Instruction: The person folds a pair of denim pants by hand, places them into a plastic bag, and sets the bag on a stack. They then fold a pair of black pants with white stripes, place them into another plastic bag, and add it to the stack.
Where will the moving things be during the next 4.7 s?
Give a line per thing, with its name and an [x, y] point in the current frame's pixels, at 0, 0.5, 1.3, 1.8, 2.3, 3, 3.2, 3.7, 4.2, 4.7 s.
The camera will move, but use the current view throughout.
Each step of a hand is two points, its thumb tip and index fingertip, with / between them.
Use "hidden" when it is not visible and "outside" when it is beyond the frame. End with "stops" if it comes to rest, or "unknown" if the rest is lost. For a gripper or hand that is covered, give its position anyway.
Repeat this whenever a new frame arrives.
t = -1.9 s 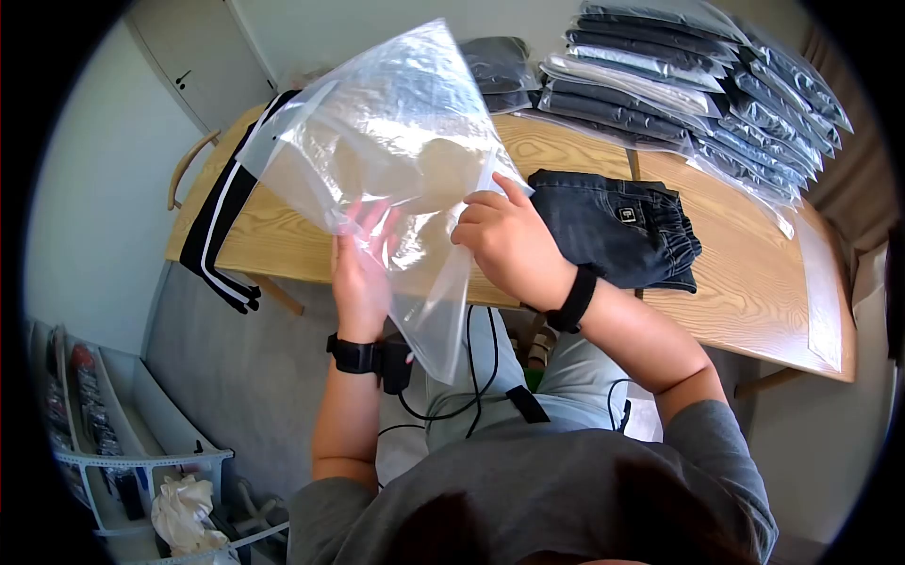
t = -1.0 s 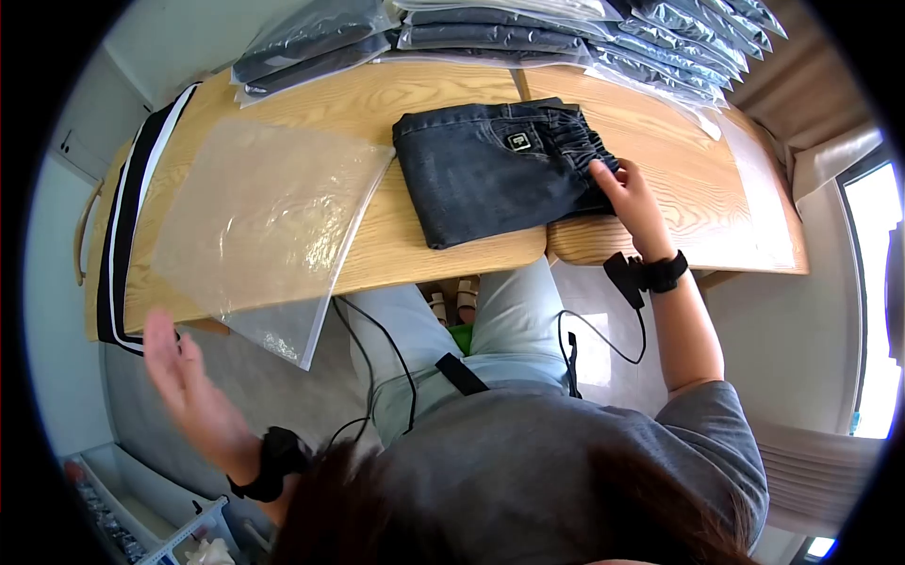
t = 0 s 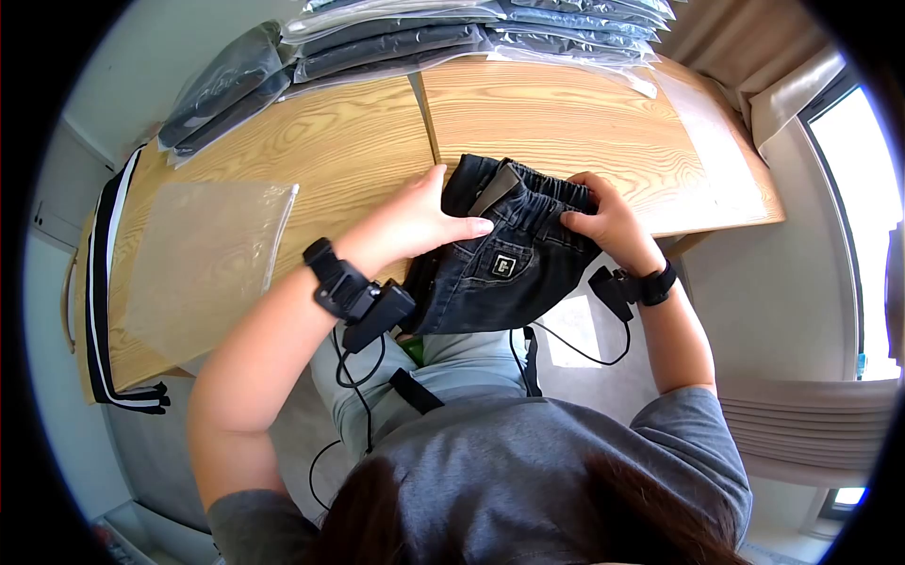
clear plastic zip bag: [209, 268] [209, 268] [209, 268] [209, 268] [204, 277] [199, 274] [191, 278] [184, 277] [180, 261] [182, 256]
folded dark denim pants: [502, 247] [512, 242] [412, 274] [421, 264] [471, 261] [410, 260] [350, 277] [313, 289] [289, 299] [244, 287]
left hand: [488, 226]/[446, 165] [509, 241]/[497, 182] [359, 281]/[304, 211] [276, 318]/[238, 283] [254, 339]/[243, 320] [230, 351]/[228, 308] [224, 351]/[213, 308] [213, 348]/[190, 298] [219, 346]/[213, 314] [221, 358]/[212, 312]
right hand: [562, 213]/[565, 186] [566, 221]/[568, 179] [509, 330]/[457, 240] [494, 248]/[458, 252] [522, 222]/[497, 223] [434, 225]/[420, 229] [357, 248]/[340, 241] [300, 251]/[296, 273] [254, 253]/[259, 274] [235, 248]/[233, 239]

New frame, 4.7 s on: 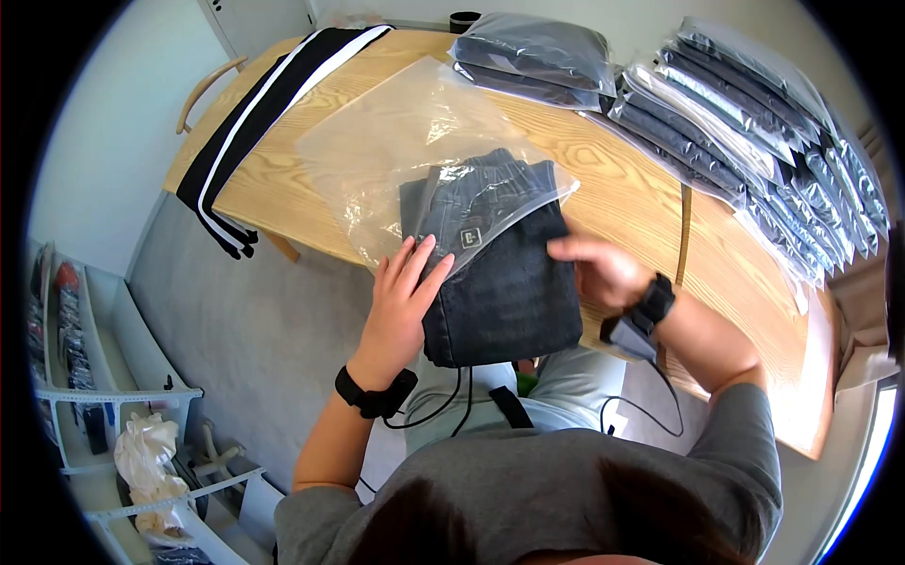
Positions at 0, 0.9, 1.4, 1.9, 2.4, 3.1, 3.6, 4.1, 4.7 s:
clear plastic zip bag: [424, 167] [427, 166] [451, 172] [455, 180] [448, 192] [444, 210] [433, 205] [432, 210] [457, 220]
folded dark denim pants: [492, 257] [449, 201] [476, 200] [462, 188] [428, 199] [396, 180] [376, 162] [371, 166] [402, 160]
left hand: [412, 293]/[452, 255] [375, 284]/[364, 278] [438, 280]/[428, 272] [472, 317]/[466, 311] [478, 322]/[472, 315] [477, 366]/[474, 366] [475, 362]/[477, 355] [385, 303]/[385, 299] [370, 219]/[364, 236]
right hand: [553, 238]/[526, 215] [506, 184]/[495, 178] [536, 198]/[523, 199] [501, 202]/[489, 196] [469, 221]/[457, 227] [439, 188]/[438, 208] [413, 177]/[417, 160] [477, 273]/[461, 267] [605, 212]/[603, 224]

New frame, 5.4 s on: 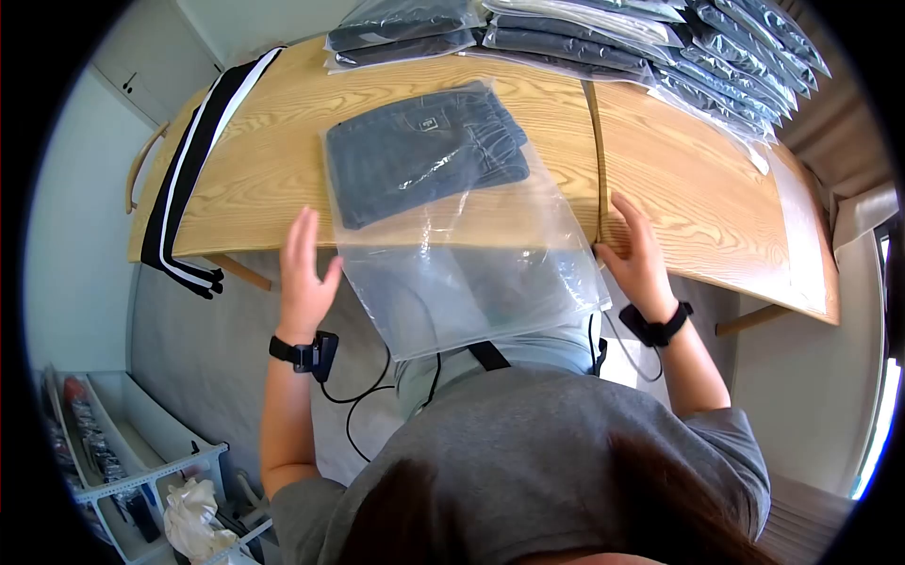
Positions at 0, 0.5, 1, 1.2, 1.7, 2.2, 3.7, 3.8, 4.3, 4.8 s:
clear plastic zip bag: [455, 219] [451, 205] [361, 74] [378, 60] [478, 37] [497, 209] [494, 173] stops
folded dark denim pants: [424, 151] [438, 145] [356, 184] [381, 154] [467, 67] [488, 166] [484, 172] stops
left hand: [337, 248]/[310, 209] [333, 161]/[352, 144] [169, 69]/[219, 71] [156, 82]/[195, 86] outside [382, 229]/[399, 234] [409, 161]/[389, 123] [467, 181]/[466, 131] [471, 207]/[468, 149] [476, 207]/[466, 153]
right hand: [603, 245]/[613, 198] [560, 196]/[561, 116] [509, 65]/[471, 62] [573, 13]/[524, 26] outside/[611, 13] [603, 221]/[594, 227] [481, 193]/[478, 162] [482, 187]/[476, 157] unknown

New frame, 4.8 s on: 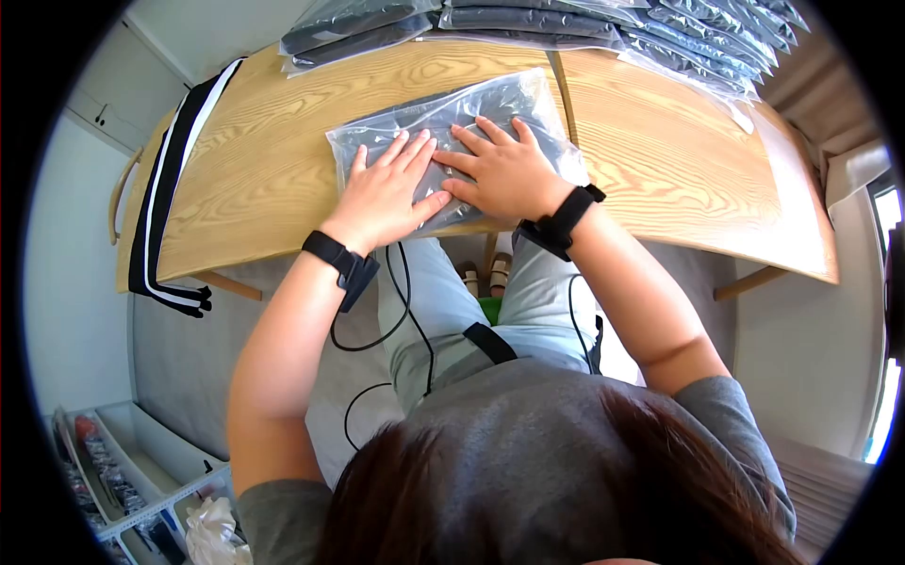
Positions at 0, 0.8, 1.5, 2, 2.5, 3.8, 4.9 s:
clear plastic zip bag: [452, 155] [446, 158] [445, 154] [395, 103] [392, 88] [422, 161] [438, 161]
folded dark denim pants: [452, 158] [446, 161] [445, 157] [395, 107] [393, 91] [423, 162] [438, 161]
left hand: [442, 193]/[427, 139] [417, 180]/[417, 141] [394, 221]/[395, 173] [292, 91]/[306, 106] [321, 149]/[314, 137] [408, 204]/[424, 148] [373, 234]/[338, 192]
right hand: [450, 178]/[442, 144] [479, 164]/[476, 131] [508, 192]/[500, 138] [508, 107]/[501, 62] [488, 102]/[494, 74] [494, 187]/[454, 162] [535, 188]/[545, 118]

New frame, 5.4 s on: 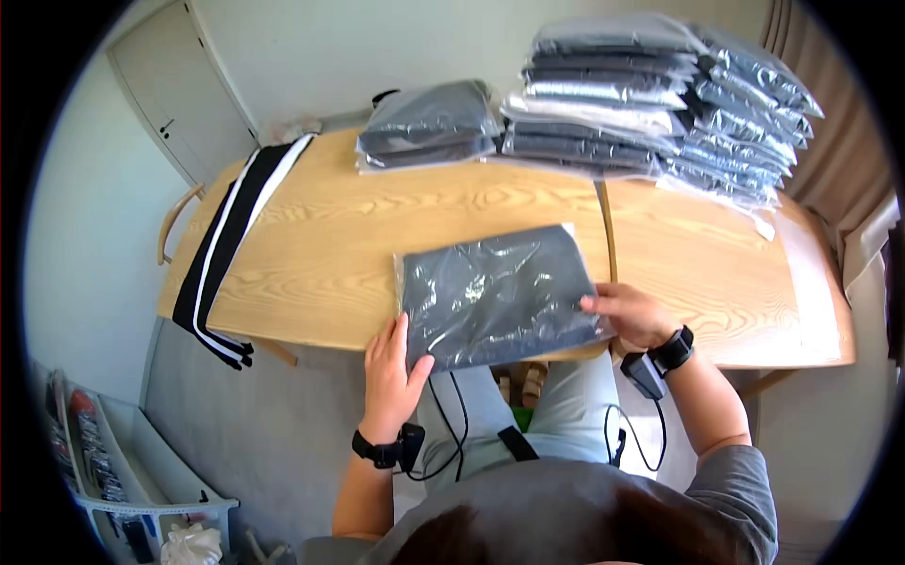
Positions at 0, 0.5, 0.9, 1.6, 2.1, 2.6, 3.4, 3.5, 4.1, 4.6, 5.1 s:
clear plastic zip bag: [498, 297] [485, 290] [355, 135] [423, 98] stops
folded dark denim pants: [498, 297] [485, 290] [355, 135] [423, 99] stops
black pants with white stripes: [223, 240] [223, 240] [223, 240] [223, 240] [223, 240] [230, 230] [324, 279] [326, 290] [312, 279] [345, 289] [310, 316]
left hand: [429, 355]/[402, 313] [407, 355]/[387, 322] [354, 357]/[348, 326] [362, 352]/[351, 324] [265, 314]/[247, 295] [220, 302]/[214, 303] [378, 428]/[369, 424] [394, 451]/[387, 444] [205, 280]/[197, 255] [256, 222]/[253, 238] [166, 266]/[173, 249]
right hand: [583, 298]/[568, 293] [547, 280]/[533, 272] [421, 64]/[409, 78] [471, 80]/[474, 89] [483, 110]/[491, 99] [498, 293]/[484, 282] [379, 338]/[371, 306] [370, 350]/[358, 324] [384, 371]/[373, 360] [455, 397]/[441, 386] [402, 326]/[426, 265]

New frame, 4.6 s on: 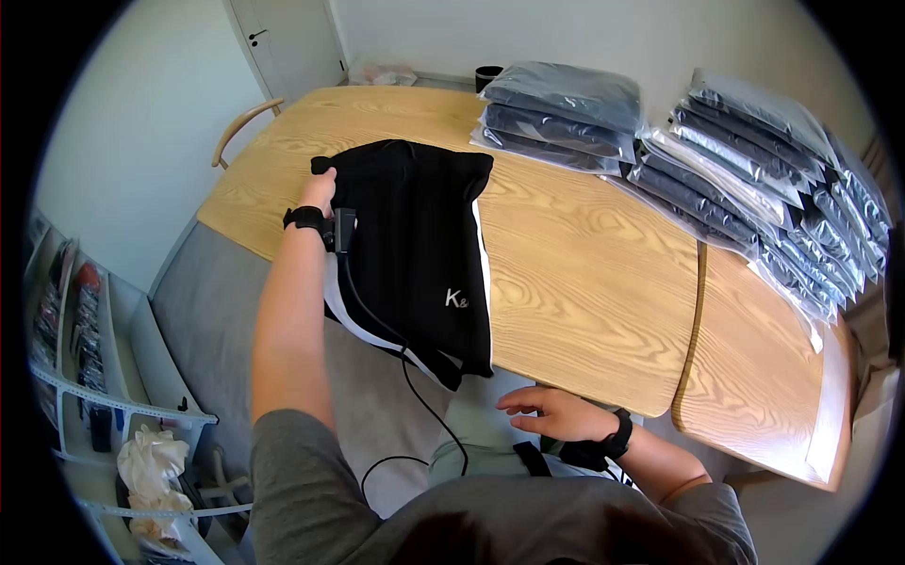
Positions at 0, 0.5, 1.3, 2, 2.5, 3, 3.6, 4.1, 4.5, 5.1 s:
black pants with white stripes: [410, 254] [393, 307] [284, 462] [292, 398] [329, 427] [310, 443] [294, 391] [213, 379] [142, 444] outside
left hand: [341, 156]/[330, 171] [232, 184]/[246, 162] [137, 391]/[153, 370] [184, 328]/[188, 319] [294, 329]/[264, 302] [254, 398]/[223, 330] [218, 285]/[201, 233] unknown
right hand: [515, 419]/[501, 401] [496, 335]/[535, 275] [391, 302]/[388, 300] [312, 272]/[312, 266] [283, 327]/[280, 317] [313, 359]/[290, 317] [348, 338]/[382, 281] [353, 332]/[358, 321] [365, 409]/[357, 382] [513, 479]/[512, 460]

